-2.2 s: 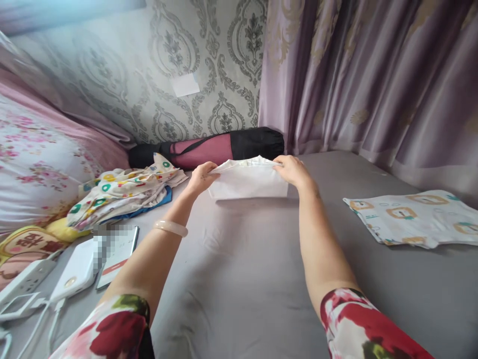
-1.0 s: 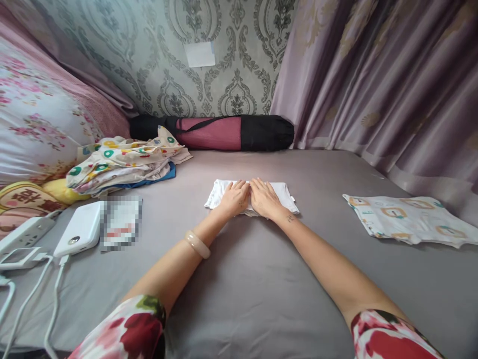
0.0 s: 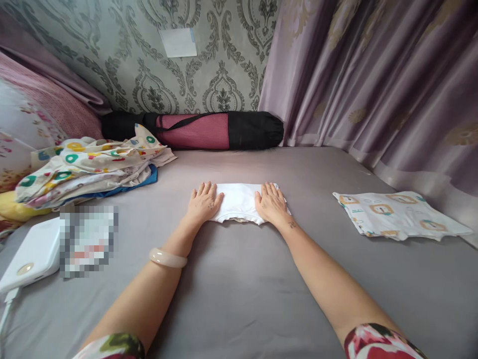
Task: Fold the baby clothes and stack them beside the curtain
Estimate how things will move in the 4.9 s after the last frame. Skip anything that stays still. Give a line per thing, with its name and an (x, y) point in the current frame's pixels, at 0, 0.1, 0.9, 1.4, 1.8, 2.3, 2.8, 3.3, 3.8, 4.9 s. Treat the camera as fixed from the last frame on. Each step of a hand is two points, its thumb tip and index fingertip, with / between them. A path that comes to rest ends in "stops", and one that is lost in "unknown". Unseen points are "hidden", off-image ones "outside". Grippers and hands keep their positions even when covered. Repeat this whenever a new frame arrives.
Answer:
left hand: (222, 195)/(217, 186) (221, 195)/(216, 186) (237, 202)/(237, 190) (237, 203)/(238, 191) (238, 197)/(238, 188) (236, 195)/(237, 186) (233, 193)/(232, 184) (228, 193)/(227, 186) (220, 195)/(218, 187) (206, 193)/(211, 184)
right hand: (258, 193)/(264, 185) (261, 193)/(268, 185) (244, 198)/(244, 185) (242, 200)/(241, 187) (242, 197)/(241, 186) (248, 194)/(247, 184) (251, 193)/(251, 183) (254, 193)/(257, 184) (261, 193)/(265, 184) (235, 195)/(240, 183)

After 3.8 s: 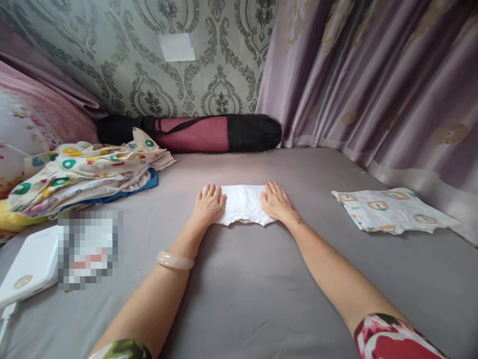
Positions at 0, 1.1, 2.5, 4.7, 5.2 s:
left hand: (223, 196)/(220, 188) (209, 195)/(213, 185) (192, 185)/(196, 182) (214, 198)/(204, 203) unknown
right hand: (263, 192)/(266, 184) (238, 195)/(242, 184) (212, 198)/(219, 186) (275, 196)/(277, 198) (293, 195)/(293, 194)

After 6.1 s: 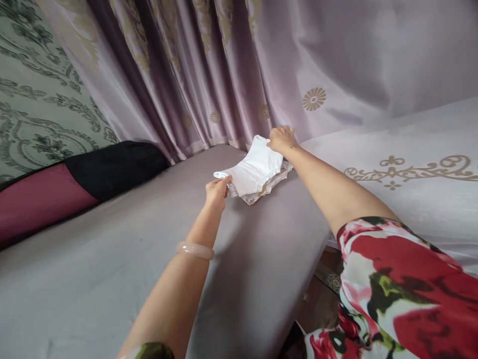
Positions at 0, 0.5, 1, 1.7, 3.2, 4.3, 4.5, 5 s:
white baby garment: (254, 170) (261, 170) (258, 175) (257, 180) (217, 189) stops
left hand: (232, 177)/(228, 181) (243, 179)/(235, 185) (242, 185)/(239, 192) unknown
right hand: (267, 141)/(270, 137) (272, 139)/(277, 139) (278, 147)/(278, 150) (263, 158)/(262, 158) (130, 266)/(134, 250) (127, 266)/(131, 251) (128, 266)/(130, 252) (130, 261)/(125, 253)

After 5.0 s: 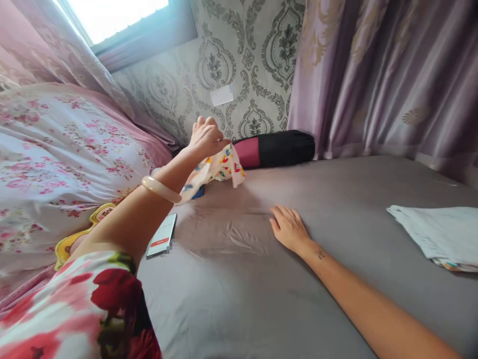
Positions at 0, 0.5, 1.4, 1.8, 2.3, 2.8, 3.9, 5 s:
baby shirt with colorful letters: (214, 170) (283, 187) (296, 163) (249, 153) (255, 140) (258, 143) (215, 164) (266, 241)
left hand: (228, 141)/(221, 140) (275, 114)/(267, 103) (244, 140)/(243, 139) (189, 106)/(198, 124) unknown
right hand: (274, 218)/(270, 211) (336, 175)/(317, 175) (331, 99)/(326, 111) (292, 79)/(297, 94) (312, 65)/(308, 79) (309, 95)/(306, 107) outside (294, 184)/(290, 187)

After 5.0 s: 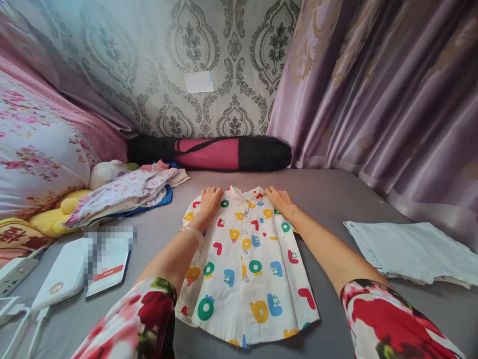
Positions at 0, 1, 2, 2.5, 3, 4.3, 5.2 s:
baby shirt with colorful letters: (245, 259) (246, 248) (242, 239) (242, 242) (244, 245) (244, 236) (244, 236)
left hand: (222, 194)/(221, 196) (234, 185)/(231, 187) (200, 190)/(195, 191) (194, 191)/(194, 190) (232, 187)/(231, 187) (200, 246)/(191, 253) unknown
right hand: (271, 195)/(267, 195) (259, 187)/(259, 187) (295, 198)/(295, 199) (302, 200)/(299, 197) (260, 187)/(260, 188) (292, 251)/(295, 258) (298, 262)/(289, 251)

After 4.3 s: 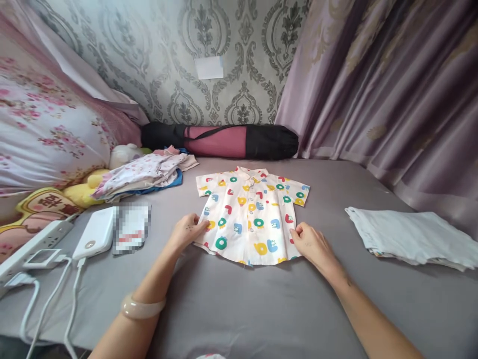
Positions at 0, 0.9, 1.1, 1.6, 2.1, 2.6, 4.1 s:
right hand: (293, 231)/(296, 237) (298, 240)/(291, 231) (302, 246)/(299, 248) (264, 211)/(269, 199) (258, 187)/(263, 180) (260, 184)/(263, 178) (190, 271)/(184, 273)

